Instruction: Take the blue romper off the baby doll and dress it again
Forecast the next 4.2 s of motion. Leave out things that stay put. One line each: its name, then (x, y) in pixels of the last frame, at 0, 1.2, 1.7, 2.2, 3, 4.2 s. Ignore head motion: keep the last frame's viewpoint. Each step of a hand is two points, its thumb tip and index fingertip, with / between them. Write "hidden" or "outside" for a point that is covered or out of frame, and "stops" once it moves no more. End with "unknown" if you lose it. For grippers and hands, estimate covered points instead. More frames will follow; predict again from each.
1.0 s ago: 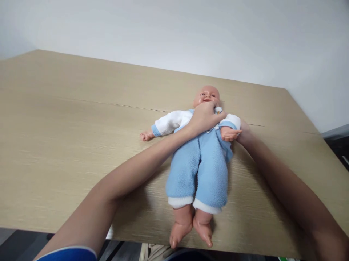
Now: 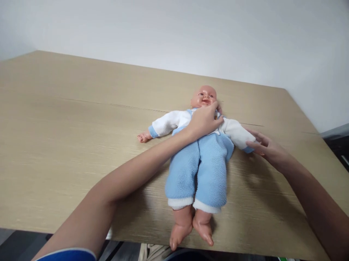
baby doll in white shirt: (200, 149) (201, 150) (200, 150) (200, 149) (199, 147) (185, 135)
blue romper with elephant bib: (198, 161) (199, 157) (199, 157) (199, 159) (196, 160) (184, 151)
left hand: (220, 117)/(219, 112) (184, 127)/(182, 125) (181, 127)/(179, 126) (215, 123)/(213, 117) (238, 124)/(240, 111) (179, 69)/(201, 86)
right hand: (245, 139)/(242, 130) (225, 132)/(228, 140) (237, 146)/(237, 141) (245, 143)/(248, 130) (229, 152)/(229, 138) (202, 121)/(194, 121)

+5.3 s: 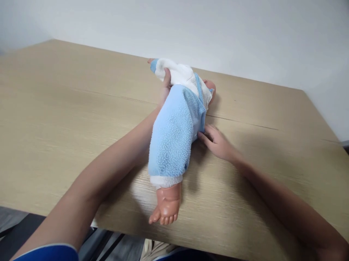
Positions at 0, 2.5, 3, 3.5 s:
blue romper with elephant bib: (176, 133) hidden hidden (200, 154)
right hand: (195, 133)/(198, 136) (229, 150)/(228, 148) (228, 149)/(226, 147) (230, 146)/(229, 144)

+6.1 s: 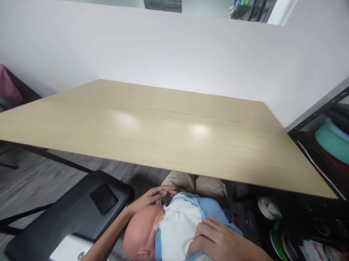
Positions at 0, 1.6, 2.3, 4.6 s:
baby doll in white shirt: (183, 228) (189, 222) (188, 229) (186, 231)
blue romper with elephant bib: (213, 216) (210, 208) (219, 227) (217, 224)
left hand: (170, 188)/(174, 187) (176, 231)/(183, 219) (185, 191)/(176, 196) (172, 203)/(167, 208)
right hand: (189, 258)/(186, 255) (229, 241)/(221, 247) (184, 195)/(185, 192) (217, 202)/(216, 202)

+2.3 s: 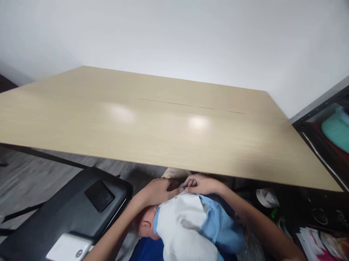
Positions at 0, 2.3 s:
left hand: (185, 188)/(175, 193) (171, 202)/(166, 206)
right hand: (183, 192)/(184, 188) (218, 196)/(217, 196)

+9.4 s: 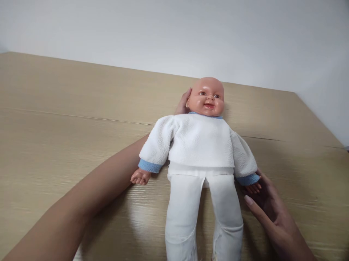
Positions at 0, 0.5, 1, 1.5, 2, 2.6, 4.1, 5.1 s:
baby doll in white shirt: (202, 165) (201, 164) (200, 164) (201, 166) (206, 175) (209, 207) stops
right hand: (245, 198)/(251, 169) (246, 197)/(251, 170) (246, 197)/(251, 170) (245, 194)/(249, 171) (244, 191)/(247, 169) (243, 189)/(249, 163) unknown

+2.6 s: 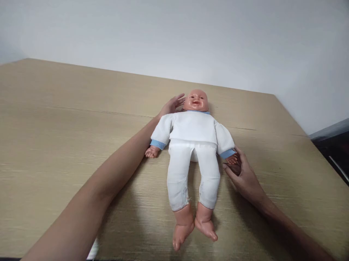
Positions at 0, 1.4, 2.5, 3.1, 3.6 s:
blue romper with elephant bib: hidden (223, 243) hidden (235, 172) (211, 178)
left hand: (179, 95)/(184, 95) (210, 254)/(208, 218) unknown

